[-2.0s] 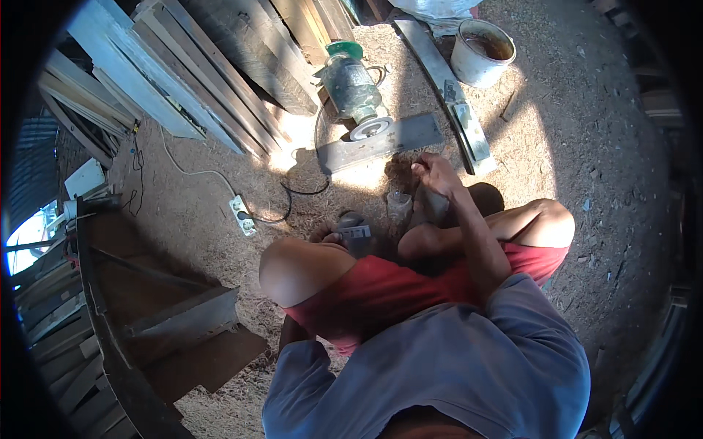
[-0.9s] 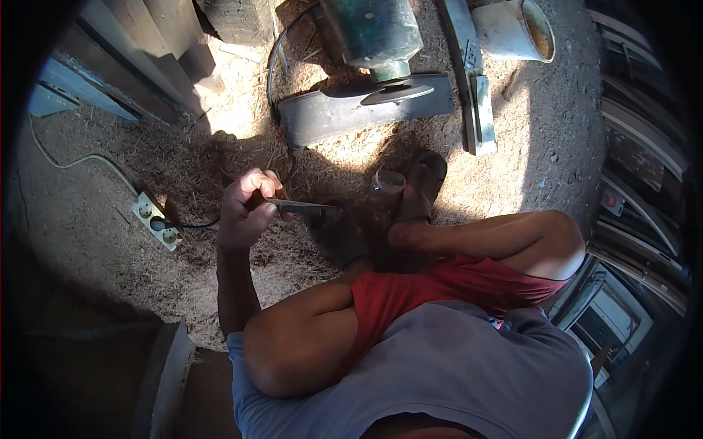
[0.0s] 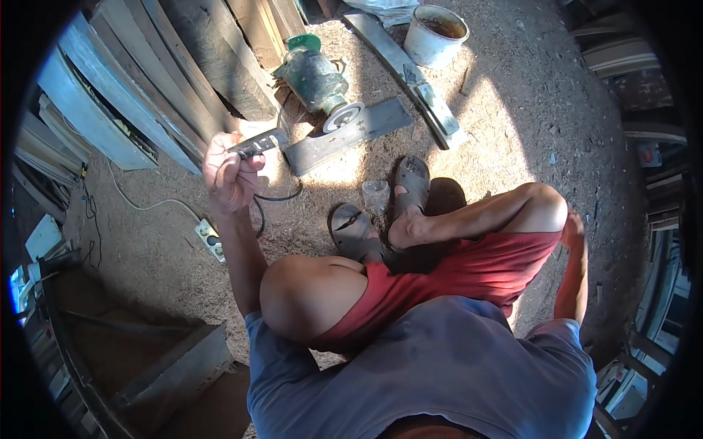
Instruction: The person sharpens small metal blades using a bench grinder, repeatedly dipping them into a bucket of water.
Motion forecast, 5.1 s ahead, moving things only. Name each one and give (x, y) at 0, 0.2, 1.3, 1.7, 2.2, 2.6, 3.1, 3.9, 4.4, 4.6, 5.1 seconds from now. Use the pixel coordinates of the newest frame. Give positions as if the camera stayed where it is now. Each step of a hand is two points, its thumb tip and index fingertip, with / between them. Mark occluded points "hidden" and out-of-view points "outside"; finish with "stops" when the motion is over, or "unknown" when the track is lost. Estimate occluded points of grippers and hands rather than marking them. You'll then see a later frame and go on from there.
small slotted metal blade: (259, 144) (249, 120) (285, 148) (380, 168) (405, 124) (409, 156) (399, 138) (410, 135) (416, 153) (392, 197) (343, 197)
flat grey rectangular board: (348, 137) (348, 137) (348, 137) (348, 137) (349, 133) (359, 167) (348, 150) (359, 162) (357, 141) stops
clear plastic cup: (376, 196) (376, 196) (376, 196) (376, 196) (376, 196) (376, 196) (376, 196) (376, 196) (376, 196) (376, 196) (348, 209)
left hand: (235, 156)/(233, 141) (222, 145)/(223, 130) (271, 147)/(269, 142) (362, 174)/(363, 173) (329, 175)/(314, 141) (331, 203)/(316, 164) (320, 187)/(306, 147) (342, 197)/(320, 162) (324, 181)/(311, 144) (321, 176)/(307, 144) (312, 179)/(304, 151)
right hand: (552, 198)/(539, 202) (512, 152)/(513, 156) (431, 239)/(436, 238) (397, 172)/(395, 173) (410, 119)/(409, 122) (411, 143)/(414, 140) (400, 127)/(404, 126) (412, 124)/(415, 126) (416, 142)/(412, 146) (392, 185)/(389, 186) (346, 187)/(343, 187)

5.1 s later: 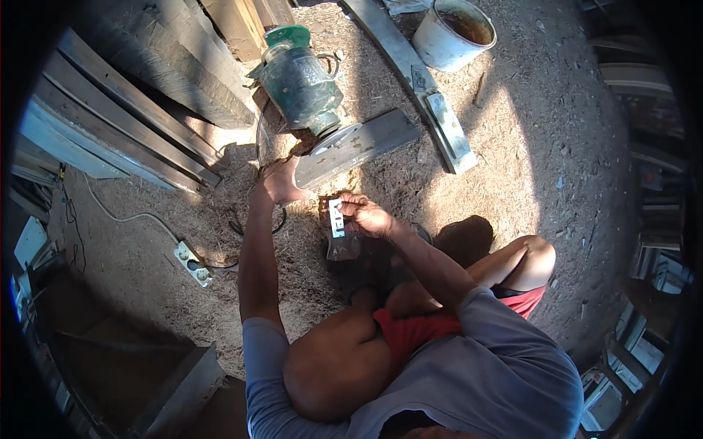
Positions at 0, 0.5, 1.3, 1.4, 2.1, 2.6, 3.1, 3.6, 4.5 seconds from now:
small slotted metal blade: (336, 218) (400, 184) (409, 186) (402, 180) hidden hidden hidden hidden (413, 78)
white plastic bucket: (454, 34) (454, 34) (454, 34) (454, 34) (457, 33) (459, 40) (467, 43) (428, 38) (383, 53)
left hand: (300, 195)/(291, 160) (309, 197)/(297, 154) (308, 211)/(287, 184) (300, 220)/(286, 201) (317, 234)/(311, 218) (318, 242)/(312, 226) (326, 242)/(321, 227) (335, 236)/(331, 219) (342, 239)/(338, 223)
right hand: (339, 207)/(336, 207) (404, 173)/(397, 170) (415, 171)/(414, 175) (409, 173)/(409, 177) (484, 32)/(483, 53) (482, 48)/(483, 52) (498, 50)/(495, 51) (465, 49)/(463, 49) (408, 62)/(405, 62)

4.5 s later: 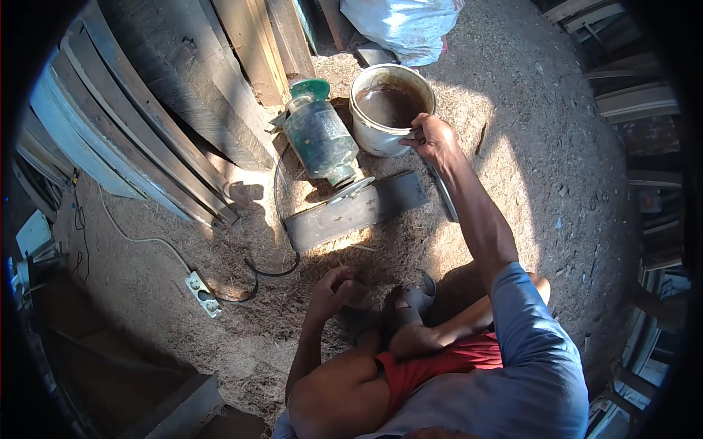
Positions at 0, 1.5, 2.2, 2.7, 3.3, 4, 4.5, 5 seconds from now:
small slotted metal blade: (418, 135) hidden hidden hidden hidden (495, 171) hidden hidden
white plastic bucket: (392, 110) (385, 108) (394, 112) (413, 117) (400, 117) (429, 131) (401, 120) (406, 117)
long grey plank with attached block: (439, 184) (439, 184) (445, 125) (470, 141) (469, 143) (463, 145) stops
left hand: (350, 284)/(346, 269) (377, 146)/(381, 133) (387, 148)/(389, 143) (395, 147)/(395, 145) (388, 145)/(389, 142) (384, 263)/(382, 249) (426, 313)/(433, 294) (350, 265)/(341, 245)
right hand: (414, 120)/(412, 119) (384, 134)/(393, 134) (431, 156)/(448, 146) (465, 171)/(473, 160) (457, 162)/(469, 170) (491, 174)/(488, 171) (429, 112)/(448, 118) (439, 107)/(452, 109)

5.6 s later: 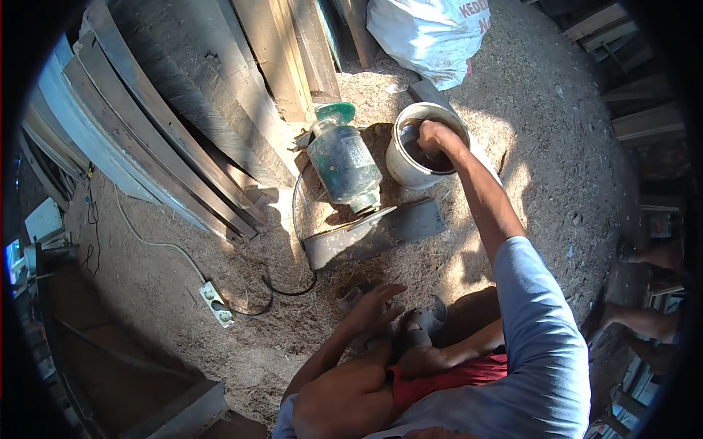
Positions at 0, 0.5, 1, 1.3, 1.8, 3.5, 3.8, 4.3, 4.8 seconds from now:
small slotted metal blade: hidden (425, 130) (406, 240) (375, 272) (360, 259) (376, 227) (374, 223) stops
left hand: (400, 311)/(404, 287) (390, 301)/(390, 278) (392, 260)/(390, 249) (359, 278)/(361, 277) (340, 266)/(340, 263) (366, 238)/(361, 235) (363, 233)/(360, 230) (363, 231)/(361, 228) (364, 229)/(361, 225)
right hand: (422, 136)/(424, 136) (430, 128)/(430, 125) (421, 237)/(426, 232) (410, 242)/(411, 233) (381, 267)/(377, 255) (386, 225)/(389, 224) (385, 219)/(386, 219) (386, 213)/(386, 215) (386, 213)/(386, 213)

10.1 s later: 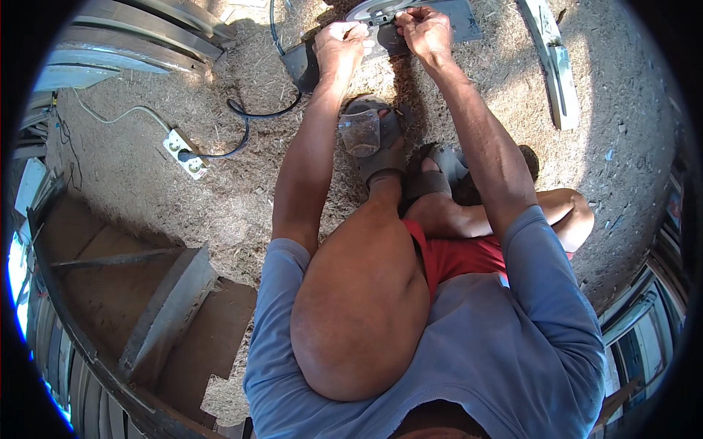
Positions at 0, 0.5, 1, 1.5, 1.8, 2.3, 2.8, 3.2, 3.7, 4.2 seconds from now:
small slotted metal blade: (380, 21) (374, 23) (374, 23) (368, 25) (366, 25) (364, 27) (361, 27) (362, 34) (388, 74) (449, 85)
left hand: (362, 29)/(361, 28) (356, 32)/(356, 30) (357, 31)/(355, 28) (352, 33)/(350, 29) (350, 34)/(349, 31) (349, 35)/(349, 34) (344, 37)/(343, 35) (334, 49)/(335, 47) (363, 50)/(366, 38) (432, 63)/(430, 57)
right hand: (407, 14)/(404, 16) (396, 15)/(397, 15) (394, 16)/(397, 17) (388, 19)/(393, 18) (386, 19)/(391, 20) (386, 20)/(389, 22) (377, 23)/(385, 20) (379, 33)/(377, 37) (427, 113)/(423, 103) (476, 134)/(481, 127)

